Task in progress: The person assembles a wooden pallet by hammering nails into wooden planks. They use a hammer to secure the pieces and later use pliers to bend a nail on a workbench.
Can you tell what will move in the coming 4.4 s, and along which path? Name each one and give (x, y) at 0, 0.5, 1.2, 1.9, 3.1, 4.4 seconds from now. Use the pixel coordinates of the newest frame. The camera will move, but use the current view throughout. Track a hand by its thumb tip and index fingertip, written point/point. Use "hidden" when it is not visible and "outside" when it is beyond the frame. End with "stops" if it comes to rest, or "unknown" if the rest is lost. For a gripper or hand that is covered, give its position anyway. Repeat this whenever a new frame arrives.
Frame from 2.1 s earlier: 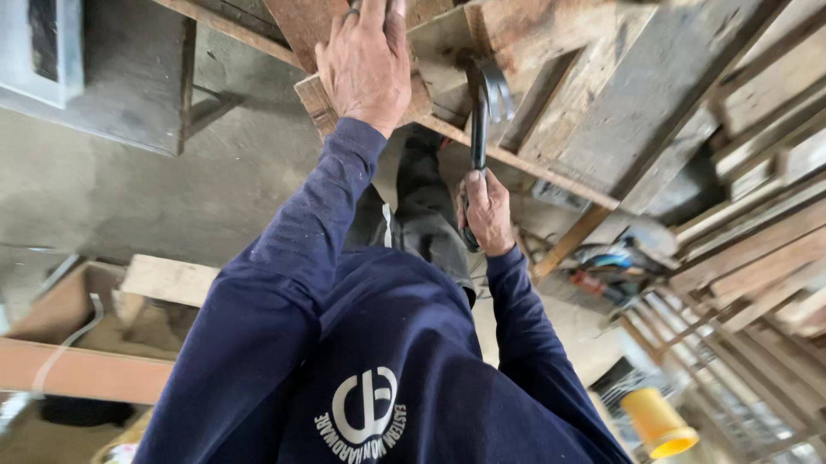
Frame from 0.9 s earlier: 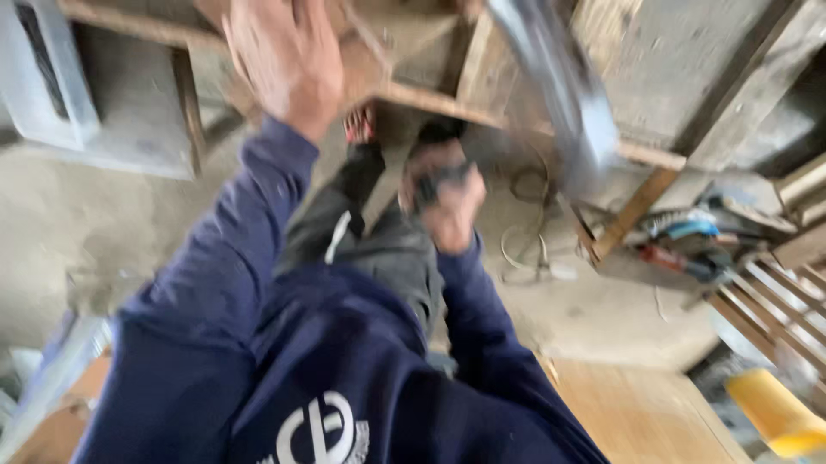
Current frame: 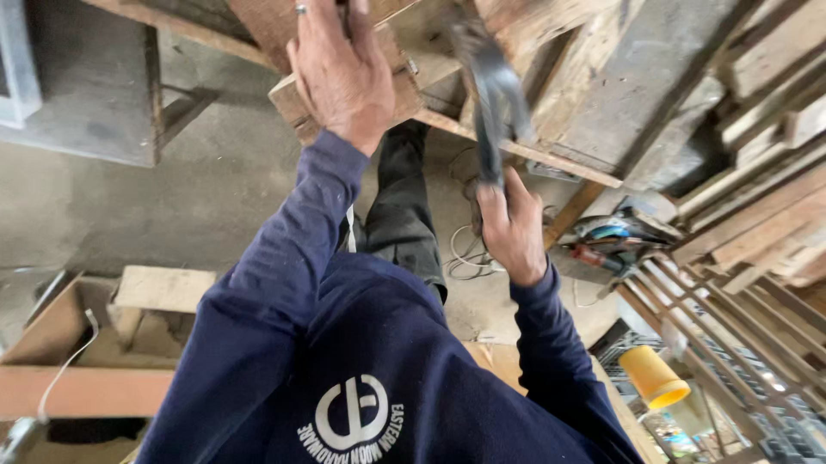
claw hammer: (488, 129) (480, 130) (722, 149) (699, 179) stops
wooden pallet with blocks: (413, 26) (399, 18) outside outside outside outside
left hand: (365, 6)/outside outside (624, 39)/outside (598, 27)/outside (329, 96)/(326, 48) unknown
right hand: (489, 190)/(480, 197) (477, 178)/(479, 187) (655, 191)/(655, 192) outside (398, 156)/(405, 54) (414, 117)/(477, 40)

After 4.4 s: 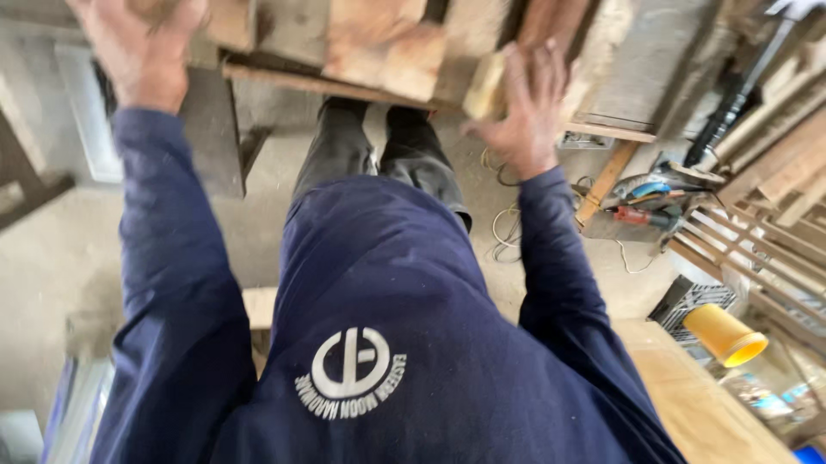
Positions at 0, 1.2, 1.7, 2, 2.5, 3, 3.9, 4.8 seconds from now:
wooden pallet with blocks: (381, 26) outside outside (377, 20) (380, 20) (376, 14) outside outside
right hand: (472, 114)/(516, 44) (587, 68)/(592, 61) (604, 29)/(610, 26) unknown

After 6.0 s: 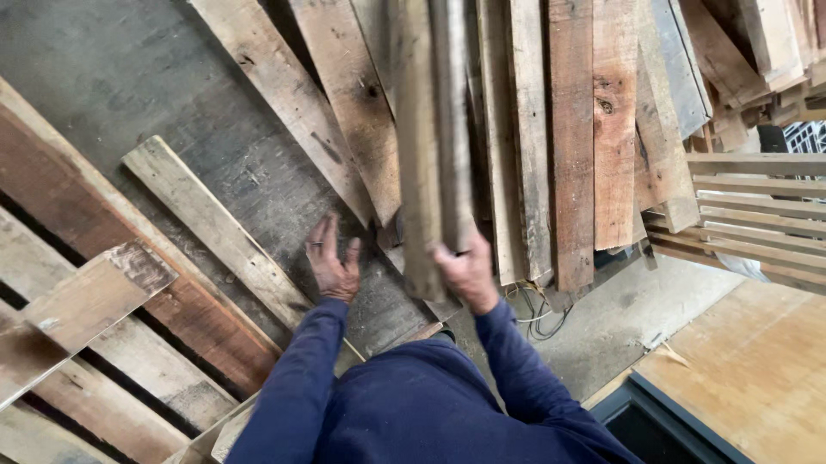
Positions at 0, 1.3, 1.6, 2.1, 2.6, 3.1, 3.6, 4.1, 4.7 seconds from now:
claw hammer: (443, 328) (443, 328) (443, 328) (443, 328) (443, 328) (446, 213) (537, 157) (554, 178) (554, 178)
weathered gray-brown plank: (416, 129) (293, 160) (305, 159) (299, 168) (332, 208) (306, 266) (384, 237) (363, 229) (365, 242)
pale yellowish plank: (374, 39) (374, 39) (374, 39) (374, 39) (374, 39) (374, 39) (374, 39) (434, 188) (378, 255)
wide gray plank: (452, 116) (489, 154) stops
knotty reddish-tan plank: (351, 97) (346, 106) (385, 120) (324, 146) (358, 196) (329, 254) (412, 223) (408, 206) (408, 206)
left hand: (368, 235)/(347, 213) (334, 215)/(325, 202) (342, 209)/(328, 192) (324, 205)/(335, 193) (331, 198)/(358, 184) (321, 277)/(333, 263) (414, 248)/(394, 235) (388, 251)/(385, 233) (390, 262)/(399, 244)
right hand: (435, 240)/(446, 208) (352, 186)/(354, 136) (397, 164)/(396, 124) (347, 185)/(334, 144) (349, 189)/(342, 154) (436, 246)/(442, 219) (522, 194)/(531, 183) (433, 229)/(464, 173) (458, 224)/(455, 202)

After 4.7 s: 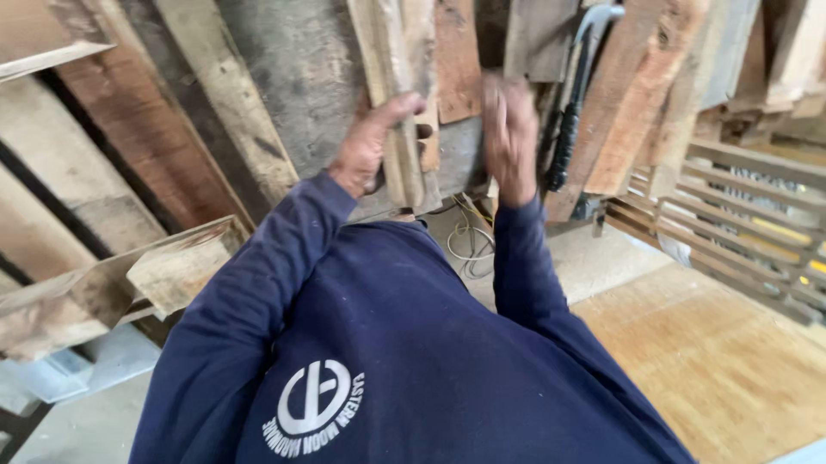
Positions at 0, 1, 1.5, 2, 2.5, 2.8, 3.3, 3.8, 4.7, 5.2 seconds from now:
weathered gray-brown plank: (381, 71) (340, 139) (274, 210) (186, 236) (137, 183) (107, 188) (64, 145) (47, 177) outside outside
pale yellowish plank: (405, 77) (356, 138) (300, 198) (223, 217) (170, 164) (140, 171) (129, 156) (151, 157) (153, 90) (153, 90)
wide gray plank: (539, 39) (382, 120) (334, 179) (260, 212) (241, 193) (239, 181) (248, 158) (250, 175) (244, 152) outside
left hand: (409, 99)/(416, 92) (347, 126)/(363, 107) (280, 160)/(316, 168) (187, 217)/(224, 212) (138, 233)/(122, 161) (103, 255)/(99, 196) (48, 243)/(9, 172) (146, 243)/(108, 199) outside outside
right hand: (487, 91)/(493, 64) (370, 108)/(365, 65) (259, 273)/(277, 219) (202, 300)/(179, 241) (208, 267)/(189, 239) (214, 250)/(187, 228) (213, 224)/(197, 210) (198, 217)/(186, 202) (186, 245)/(184, 218) outside

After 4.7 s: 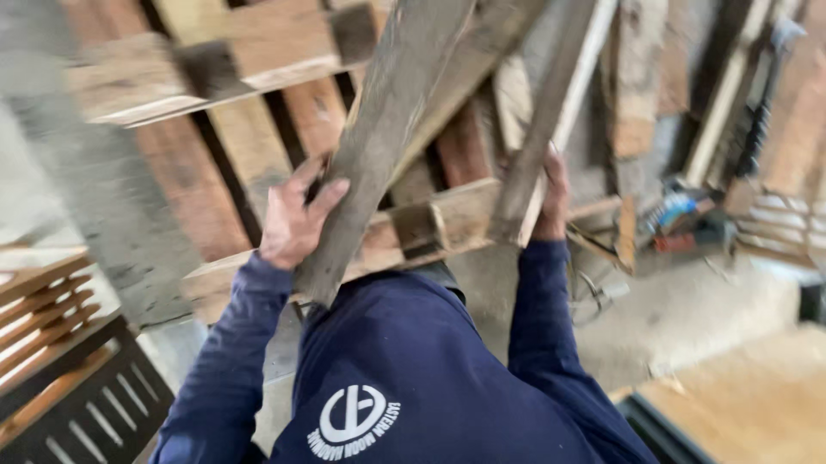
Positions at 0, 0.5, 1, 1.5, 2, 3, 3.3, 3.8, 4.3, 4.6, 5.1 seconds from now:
weathered gray-brown plank: (387, 110) (295, 124) (351, 122) (344, 126) (361, 153) (381, 183) (403, 178) (374, 190) (397, 190) (380, 191) (365, 167)
pale yellowish plank: (471, 71) (471, 71) (471, 71) (471, 71) (446, 164) (396, 185) (418, 181) (392, 194) (419, 196) (402, 193) (446, 196)
wide gray plank: (558, 103) outside hidden hidden hidden hidden hidden hidden hidden hidden hidden
left hand: (345, 180)/(325, 153) (227, 168)/(227, 140) (259, 175)/(262, 158) (252, 158)/(253, 161) (329, 195)/(343, 176) (372, 191)/(383, 198) (397, 200)/(403, 177) (400, 127)/(426, 155) (418, 129)/(446, 152) (406, 131)/(431, 158) (293, 257)/(299, 196)
right hand: (552, 149)/(527, 142) (430, 117)/(431, 62) outside (489, 67)/(495, 72) (523, 104)/(522, 108) (432, 147)/(412, 139) (443, 159)/(418, 150) (428, 123)/(400, 125) (448, 139)/(414, 124) (434, 140)/(410, 116) (457, 181)/(490, 146)

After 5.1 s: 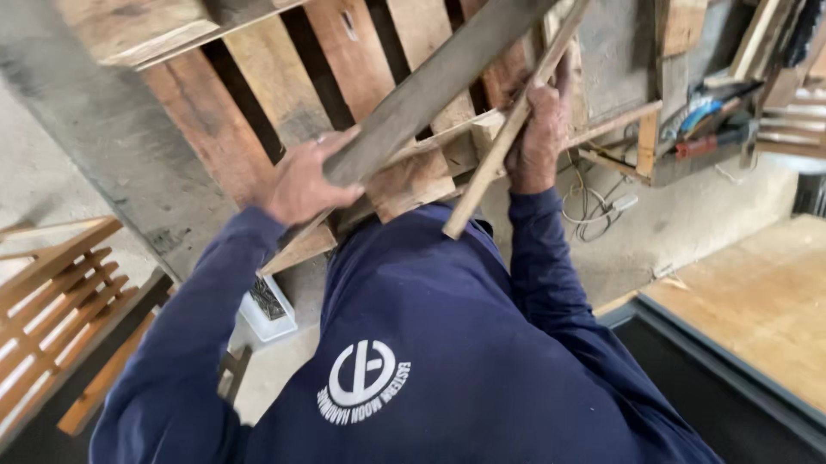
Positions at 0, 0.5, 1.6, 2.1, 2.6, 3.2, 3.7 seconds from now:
weathered gray-brown plank: (432, 88) (427, 156) (416, 158) (421, 157) (453, 65) hidden hidden
pale yellowish plank: (519, 113) (308, 66) hidden hidden hidden (388, 179) (383, 200)
left hand: (358, 200)/(354, 133) (379, 203)/(398, 136) (471, 175)/(454, 124) (483, 159)/(472, 115) unknown
right hand: (534, 93)/(564, 49) (414, 76)/(373, 50) (579, 100)/(584, 78) (620, 136)/(609, 99) (523, 115)/(514, 68) (546, 140)/(576, 98) (570, 143)/(576, 116)

